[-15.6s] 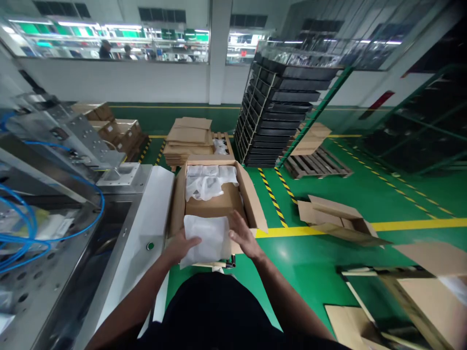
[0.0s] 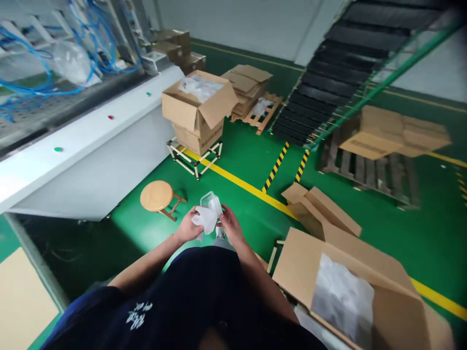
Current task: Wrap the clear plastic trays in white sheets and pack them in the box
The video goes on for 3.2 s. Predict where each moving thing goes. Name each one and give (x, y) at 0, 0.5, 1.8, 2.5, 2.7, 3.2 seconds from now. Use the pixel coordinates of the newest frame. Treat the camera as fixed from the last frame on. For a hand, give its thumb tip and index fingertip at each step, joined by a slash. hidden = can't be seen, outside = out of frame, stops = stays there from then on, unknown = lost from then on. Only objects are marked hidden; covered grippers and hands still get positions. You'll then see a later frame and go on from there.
clear plastic tray: (212, 204) (214, 176) (158, 92) (130, 65) (121, 60) (97, 62)
white wrapping sheet: (204, 220) (219, 194) (147, 99) (124, 75) (117, 72) (104, 78)
left hand: (208, 226)/(207, 221) (213, 192)/(213, 188) (147, 89)/(150, 102) (121, 65)/(126, 77) (113, 62)/(119, 75) (101, 70)/(105, 79)
right hand: (220, 213)/(220, 206) (227, 171)/(219, 176) (150, 82)/(157, 91) (134, 70)/(133, 56) (126, 65)/(123, 49) (104, 63)/(96, 50)

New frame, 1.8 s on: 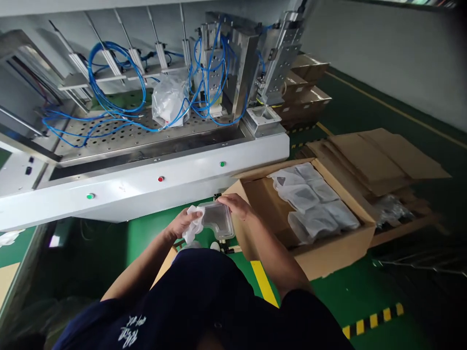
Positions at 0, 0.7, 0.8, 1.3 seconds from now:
clear plastic tray: (217, 219) (211, 139) (203, 130) (175, 119)
white wrapping sheet: (193, 225) (195, 150) (189, 143) (170, 142)
left hand: (202, 213)/(199, 218) (197, 138)/(198, 147) (190, 131)/(192, 141) (171, 134)/(173, 140)
right hand: (217, 198)/(219, 208) (211, 148)/(222, 132) (205, 138)/(214, 119) (182, 124)/(181, 107)

